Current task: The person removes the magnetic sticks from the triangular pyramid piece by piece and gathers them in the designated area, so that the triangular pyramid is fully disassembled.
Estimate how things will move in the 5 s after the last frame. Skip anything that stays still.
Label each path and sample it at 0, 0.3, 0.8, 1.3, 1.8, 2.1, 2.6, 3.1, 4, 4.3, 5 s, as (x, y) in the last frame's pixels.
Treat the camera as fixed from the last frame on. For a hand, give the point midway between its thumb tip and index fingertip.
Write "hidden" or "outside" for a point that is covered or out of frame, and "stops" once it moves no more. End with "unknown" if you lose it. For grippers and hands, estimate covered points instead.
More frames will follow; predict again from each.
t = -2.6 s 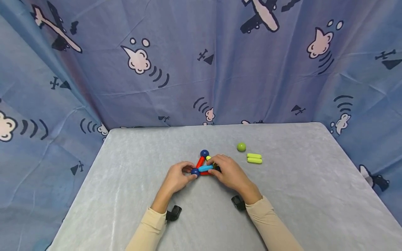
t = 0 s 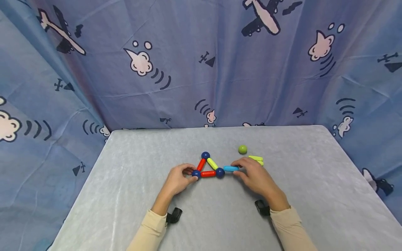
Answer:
light blue magnetic stick: (231, 169) (237, 167) (249, 164) (260, 163) (256, 167) stops
right hand: (239, 170) (245, 168) (257, 165) (268, 163) (264, 168) (264, 168) (265, 168) (266, 168) (262, 166) (253, 167) (224, 157)

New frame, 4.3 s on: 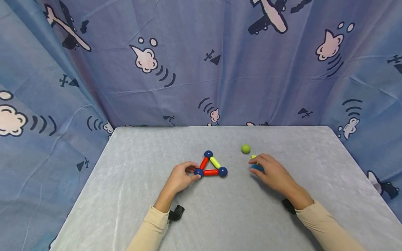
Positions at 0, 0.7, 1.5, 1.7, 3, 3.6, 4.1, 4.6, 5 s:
dark blue magnetic ball: (209, 155) (209, 155) (208, 154) (208, 154) (208, 155) (211, 152) (219, 147) (231, 142) (244, 141)
right hand: (256, 167) (227, 156) (213, 153) (214, 154) (213, 155) (215, 152) (223, 148) (236, 142) (248, 140)

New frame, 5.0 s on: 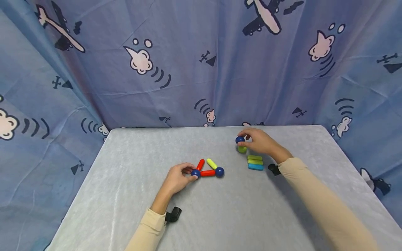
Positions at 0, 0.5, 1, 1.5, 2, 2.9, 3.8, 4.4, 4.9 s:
dark blue magnetic ball: (240, 141) (250, 144) (251, 148) stops
right hand: (245, 140) (255, 142) (255, 147) (255, 145) (250, 143) (216, 163) stops

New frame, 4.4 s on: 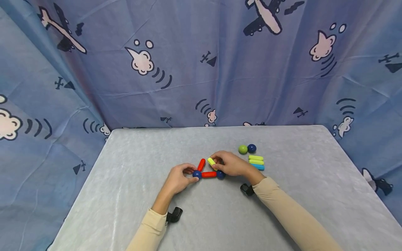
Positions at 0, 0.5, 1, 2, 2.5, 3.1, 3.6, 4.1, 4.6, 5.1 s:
yellow-green magnetic stick: (213, 163) (213, 164) (213, 164) (219, 161) (228, 166) (244, 161) (253, 163) (258, 167) (258, 170) (258, 172)
right hand: (218, 164) (218, 164) (219, 165) (225, 162) (234, 168) (250, 162) (260, 165) (266, 168) (266, 171) (266, 172)

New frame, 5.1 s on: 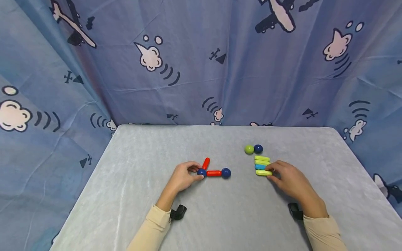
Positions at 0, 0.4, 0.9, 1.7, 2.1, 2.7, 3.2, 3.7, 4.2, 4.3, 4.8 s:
right hand: (273, 174) (273, 174) (273, 174) (267, 172) (243, 166) (219, 162) (215, 161) (213, 160) (216, 161) (216, 163) (219, 166)

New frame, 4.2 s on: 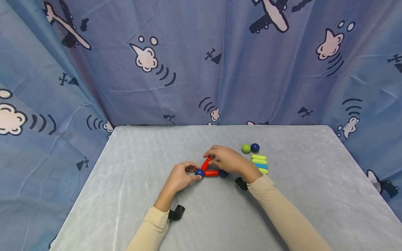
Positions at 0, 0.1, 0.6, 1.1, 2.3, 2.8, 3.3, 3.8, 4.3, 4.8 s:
red magnetic stick: (205, 164) (206, 164) (208, 166) (211, 169) (212, 166) (221, 169) (233, 170) (253, 166) (260, 170) (260, 172)
right hand: (213, 161) (214, 162) (217, 166) (219, 169) (221, 166) (230, 169) (242, 171) (261, 168) (268, 170) (269, 173)

